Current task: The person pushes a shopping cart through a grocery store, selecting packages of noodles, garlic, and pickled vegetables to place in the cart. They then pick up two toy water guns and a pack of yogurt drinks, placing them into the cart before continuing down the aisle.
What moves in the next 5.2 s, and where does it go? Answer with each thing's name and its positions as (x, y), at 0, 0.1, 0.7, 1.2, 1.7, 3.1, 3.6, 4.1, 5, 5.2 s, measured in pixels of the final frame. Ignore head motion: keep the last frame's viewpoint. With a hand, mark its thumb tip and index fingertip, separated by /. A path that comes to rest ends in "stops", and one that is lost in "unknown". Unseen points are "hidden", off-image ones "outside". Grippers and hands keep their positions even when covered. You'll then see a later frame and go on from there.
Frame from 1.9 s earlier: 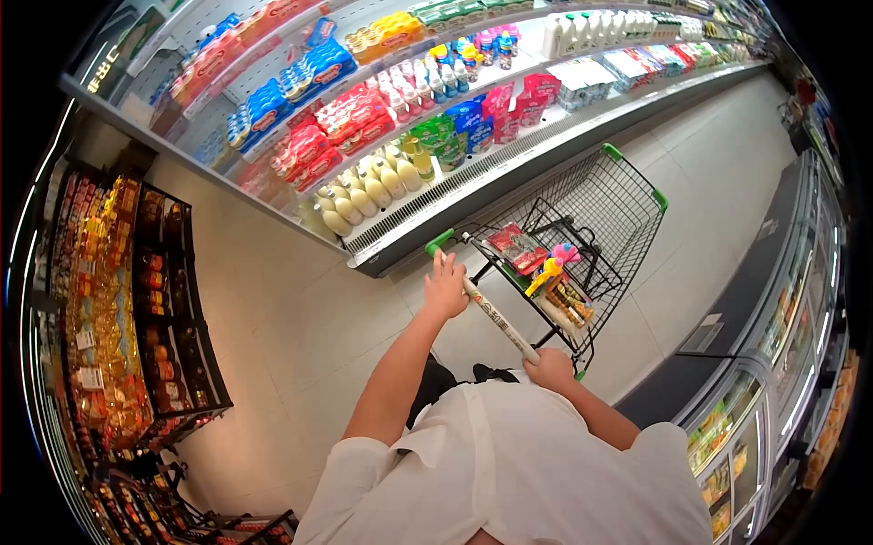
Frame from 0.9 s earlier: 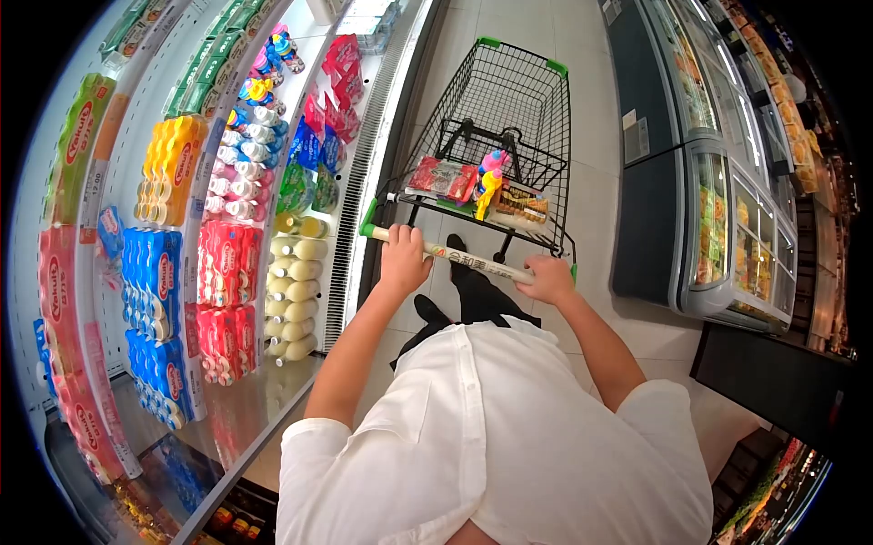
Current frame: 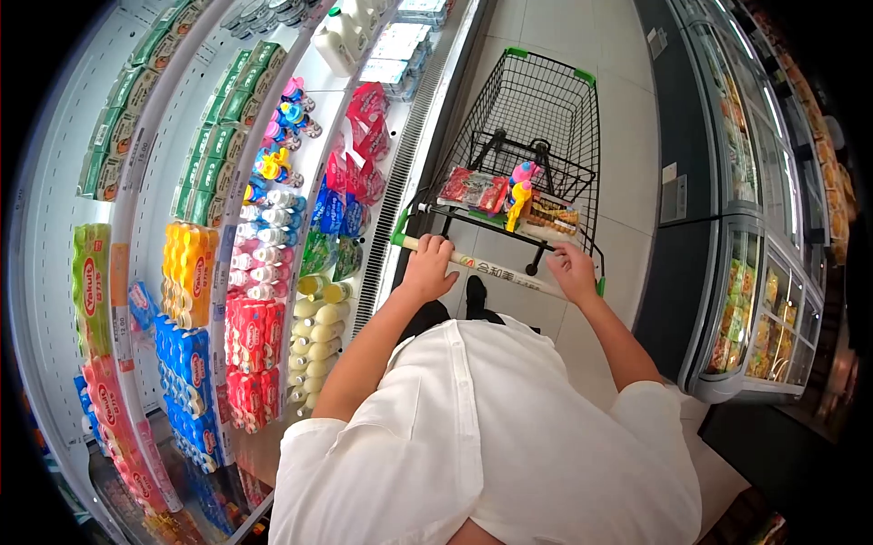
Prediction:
black wire shopping cart with green corners: (521, 157) (521, 152) (524, 116) (530, 98) stops
drink bottle with yellow toy water gun: (517, 203) (517, 203) (520, 156) (458, 126) (324, 117) (403, 77) (291, 134) (292, 149) stops
drink bottle with pink toy water gun: (522, 174) (522, 174) (518, 134) (469, 81) (529, 121) (438, 49) (386, 73) (330, 83) hidden hidden
left hand: (456, 275)/(451, 248) (457, 264)/(451, 237) (451, 205)/(452, 188) (455, 140)/(454, 108) (333, 113)/(321, 119) (416, 74)/(397, 79) (306, 124)/(293, 138) (297, 139)/(284, 150) (297, 141)/(279, 153) (304, 148)/(287, 158)
right hand: (544, 264)/(554, 247) (534, 228)/(550, 208) (511, 161)/(525, 150) (465, 133)/(460, 109) (532, 117)/(549, 131) (435, 62)/(443, 54) (390, 80)/(392, 71) (327, 87)/(337, 86) (288, 102)/(306, 91) (287, 103)/(306, 91)

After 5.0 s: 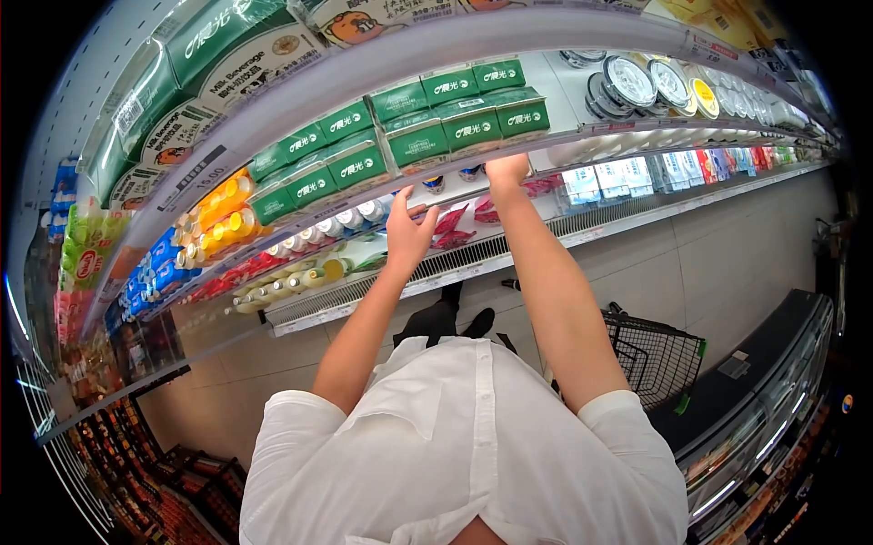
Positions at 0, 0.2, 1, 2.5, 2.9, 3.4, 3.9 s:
black wire shopping cart with green corners: (648, 357) (648, 357) (648, 357) (624, 387) (609, 403) (555, 412) (489, 433)
left hand: (436, 208)/(413, 186) (433, 228)/(412, 205) (412, 268)/(397, 247) (427, 327)/(418, 308) (417, 346)/(410, 327) (351, 364)/(348, 348) (310, 372)/(308, 357)
right hand: (486, 132)/(512, 137) (483, 134)/(512, 138) (487, 146)/(507, 133) (536, 362)/(555, 347) (518, 371)/(530, 361) (484, 382)/(499, 377) (432, 399)/(448, 397)

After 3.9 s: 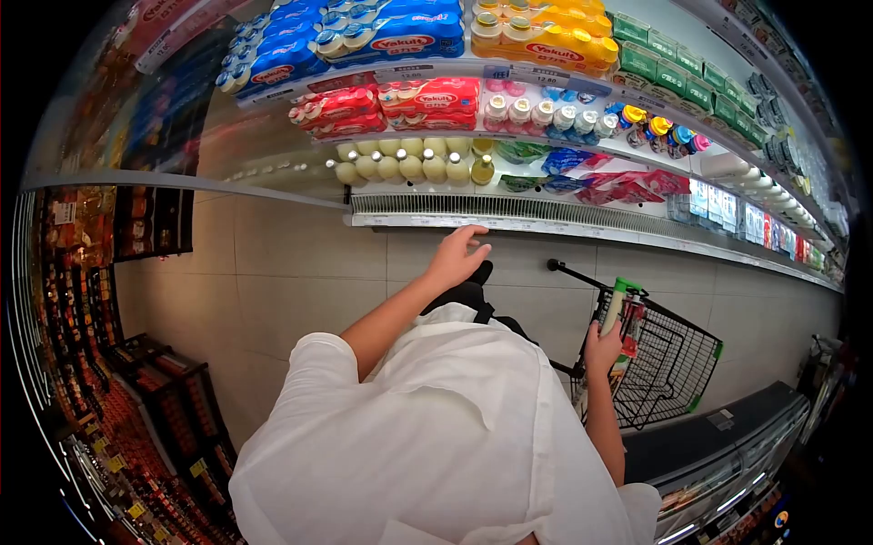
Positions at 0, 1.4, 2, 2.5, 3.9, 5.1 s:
black wire shopping cart with green corners: (657, 358) (583, 376) (596, 363) (598, 380) stops
blue Yakult multipack: (391, 41) (391, 41) (391, 41) (391, 41) (362, 55) (544, 435)
red Yakult multipack: (428, 101) (428, 101) (428, 101) (428, 101) (428, 101) (442, 114)
left hand: (488, 249)/(486, 232) (413, 276)/(415, 258) (370, 159)/(371, 144) (325, 64)/(316, 33) (326, 73)/(312, 47) (404, 120)/(411, 98)
right hand: (596, 321)/(608, 323) (476, 337)/(492, 338) (478, 300)/(501, 309) (427, 155)/(445, 140) (405, 74)/(404, 41) (544, 433)/(536, 429)

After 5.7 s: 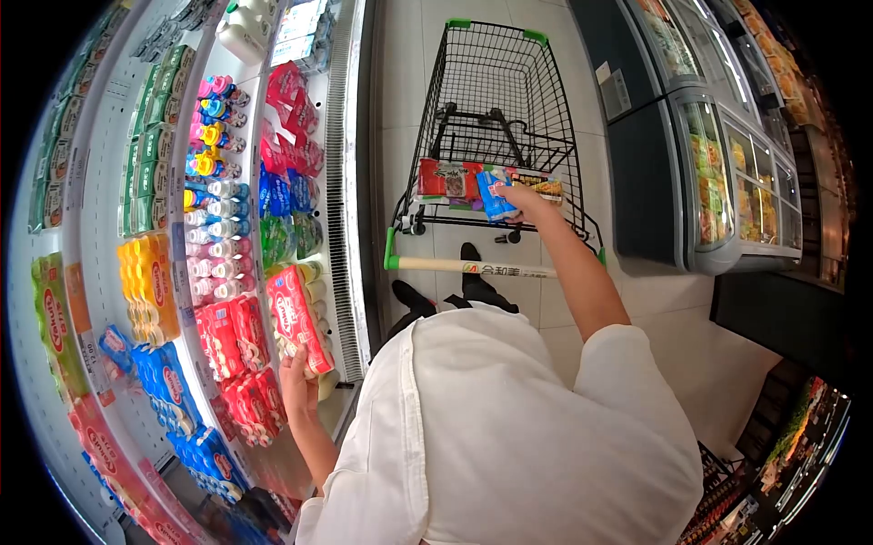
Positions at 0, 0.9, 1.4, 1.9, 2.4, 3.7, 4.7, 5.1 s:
black wire shopping cart with green corners: (494, 139) (494, 139) (494, 139) (484, 137) (475, 124) (464, 76) (421, 13) outside
red Yakult multipack: (299, 320) (479, 189) (480, 184) outside stops
left hand: (301, 345)/(306, 339) (482, 190)/(478, 198) (481, 186)/(474, 196) (453, 183)/(435, 190) (425, 219)/(413, 230) (433, 172)/(421, 183) (384, 66)/(373, 80) (379, 33)/(369, 45)
right hand: (493, 190)/(495, 199) (507, 204)/(518, 194) (544, 257)/(550, 244) (528, 266)/(537, 253) (539, 245)/(550, 236) (546, 197)/(549, 177) (490, 88)/(502, 84) (480, 48)/(491, 48)

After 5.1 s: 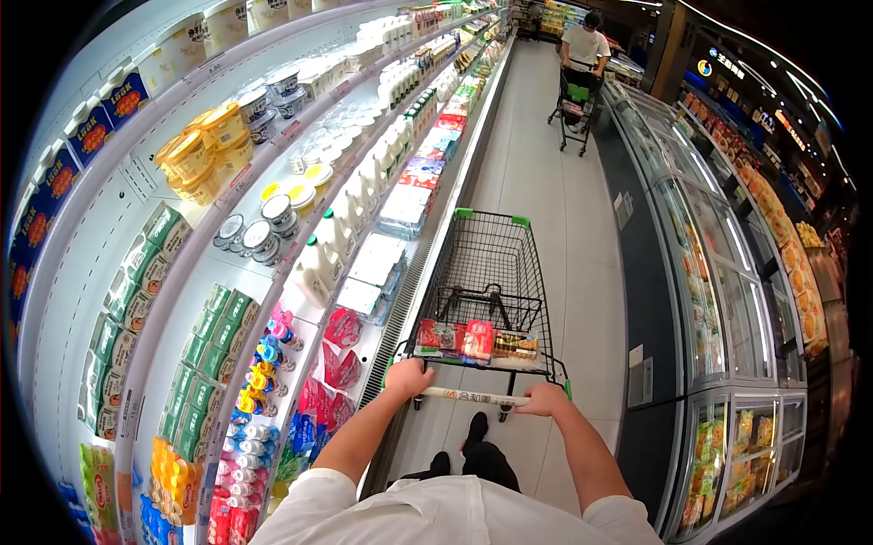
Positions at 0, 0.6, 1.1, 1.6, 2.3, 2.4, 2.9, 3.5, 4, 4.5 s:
black wire shopping cart with green corners: (483, 300) (494, 259) (496, 243) (495, 235) stops
left hand: (432, 371)/(420, 375) (454, 320)/(443, 327) (461, 300)/(450, 308) (459, 286)/(448, 294) stops
right hand: (516, 413)/(528, 403) (537, 351)/(544, 344) (543, 326)/(548, 320) (537, 316)/(544, 313) (531, 311)/(540, 308) (532, 311)/(540, 308) stops

